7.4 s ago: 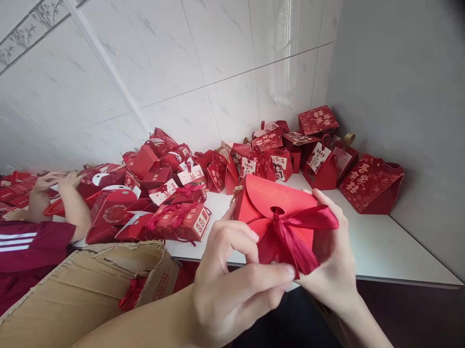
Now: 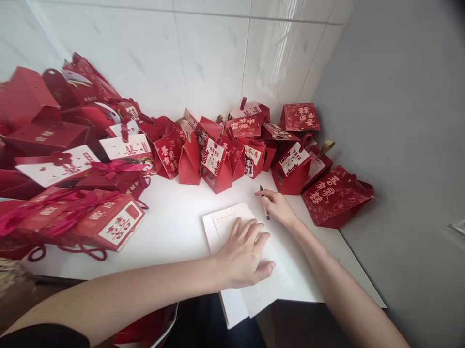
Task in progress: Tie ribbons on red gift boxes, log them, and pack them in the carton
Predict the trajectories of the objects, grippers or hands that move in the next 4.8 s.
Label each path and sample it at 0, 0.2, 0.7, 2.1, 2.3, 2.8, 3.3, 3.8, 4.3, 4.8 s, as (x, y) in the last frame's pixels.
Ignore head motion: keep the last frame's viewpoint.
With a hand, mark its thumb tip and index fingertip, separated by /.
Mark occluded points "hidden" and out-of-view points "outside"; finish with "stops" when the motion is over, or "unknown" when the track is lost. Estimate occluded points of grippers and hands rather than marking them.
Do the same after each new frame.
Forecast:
clear pen with black grip: (264, 202) (264, 197) (250, 200) (245, 199) (245, 200) (245, 199) (248, 189) (245, 217) stops
red gift box with pink ribbon and cord handles: (105, 222) (105, 222) (105, 222) (105, 222) (105, 222) (105, 222) (105, 222) (105, 222) (104, 234) (118, 226)
left hand: (272, 267)/(269, 240) (270, 265)/(269, 239) (267, 269)/(265, 246) (261, 257)/(261, 253) (259, 255)/(261, 252) (260, 257)/(261, 254) (259, 254)/(257, 252) (245, 231)/(245, 230) (94, 213)/(94, 190) (90, 251)/(79, 216)
right hand: (264, 198)/(255, 195) (254, 194)/(259, 191) (237, 200)/(239, 203) (239, 206)/(249, 215) (238, 208)/(247, 216) (240, 207)/(248, 216) (252, 190)/(257, 195) (257, 195)/(261, 184) (261, 200)/(258, 199) (263, 200)/(260, 199)

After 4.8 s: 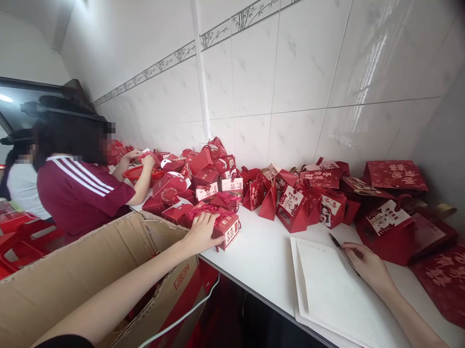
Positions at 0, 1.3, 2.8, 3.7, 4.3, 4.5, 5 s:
red gift box with pink ribbon and cord handles: (225, 230) (252, 264) (256, 260) (257, 258) (255, 265) (256, 261) (253, 260)
left hand: (223, 237)/(220, 216) (246, 246)/(250, 240) (250, 246)/(247, 247) (249, 244)/(248, 247) (243, 236)/(236, 244) (243, 232)/(238, 239) (238, 265)/(230, 273)
right hand: (347, 249)/(343, 248) (253, 273)/(246, 263) (246, 275)/(236, 268) (223, 278)/(220, 274) (257, 235)/(268, 249) (266, 235)/(274, 250) (267, 267)/(261, 268)

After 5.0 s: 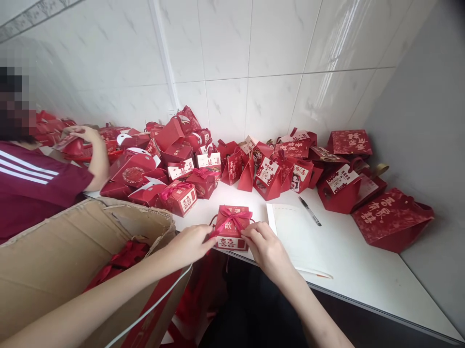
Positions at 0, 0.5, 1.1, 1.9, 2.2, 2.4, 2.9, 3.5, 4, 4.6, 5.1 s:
red gift box with pink ribbon and cord handles: (232, 229) (243, 230) (239, 234) (241, 231) (237, 233) (237, 231) (237, 232) (237, 231) stops
left hand: (218, 236)/(211, 245) (183, 176)/(187, 177) (228, 144)/(234, 144) (238, 221)/(235, 218) (229, 214)/(231, 216) (231, 214)/(232, 217) (229, 213)/(229, 217) (231, 210)/(232, 213) (231, 212)/(230, 214) (236, 211)/(236, 211) (199, 187)/(196, 202)
right hand: (246, 233)/(240, 235) (294, 173)/(294, 180) (249, 153)/(254, 160) (244, 213)/(239, 219) (240, 215)/(239, 217) (240, 215)/(240, 217) (241, 216)/(239, 216) (240, 217)/(240, 215) (259, 202)/(259, 206) (258, 194)/(261, 192) (274, 186)/(273, 177)

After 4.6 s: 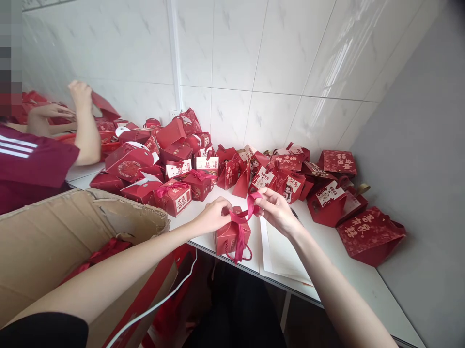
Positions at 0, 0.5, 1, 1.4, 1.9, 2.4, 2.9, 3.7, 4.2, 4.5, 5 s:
red gift box with pink ribbon and cord handles: (232, 235) (232, 232) (232, 232) (231, 232) (230, 233) (219, 233) (218, 232) (219, 231) (218, 230) (218, 231) (215, 232)
left hand: (233, 215)/(232, 216) (199, 189)/(194, 203) (201, 184)/(202, 190) (201, 195)/(199, 193) (200, 170)/(187, 160) (174, 164)/(166, 163) (176, 208)/(167, 217) (178, 179)/(174, 185) (179, 172)/(189, 165) (201, 175)/(201, 169) (218, 154)/(208, 147)
right hand: (257, 200)/(259, 199) (272, 194)/(271, 186) (287, 197)/(294, 194) (299, 216)/(302, 213) (287, 196)/(287, 192) (261, 197)/(268, 179) (284, 204)/(282, 192) (283, 206)/(281, 195) (276, 182)/(273, 188) (265, 167)/(264, 175) (228, 150)/(226, 161)

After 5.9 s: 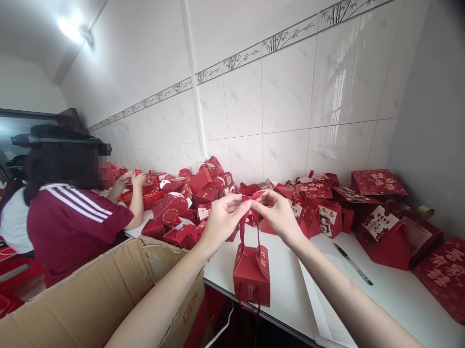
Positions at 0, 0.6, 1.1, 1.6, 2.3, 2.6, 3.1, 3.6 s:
left hand: (252, 203)/(251, 204) (247, 196)/(246, 205) (253, 209)/(255, 212) (244, 197)/(248, 201) (216, 223)/(216, 227) (206, 235)/(205, 241) (200, 244)/(196, 251) (249, 250)/(240, 257)
right hand: (248, 201)/(255, 202) (255, 220)/(252, 226) (256, 212)/(250, 210) (260, 197)/(261, 191) (299, 229)/(306, 223) (316, 247)/(326, 241) (328, 267)/(335, 260) (268, 247)/(276, 263)

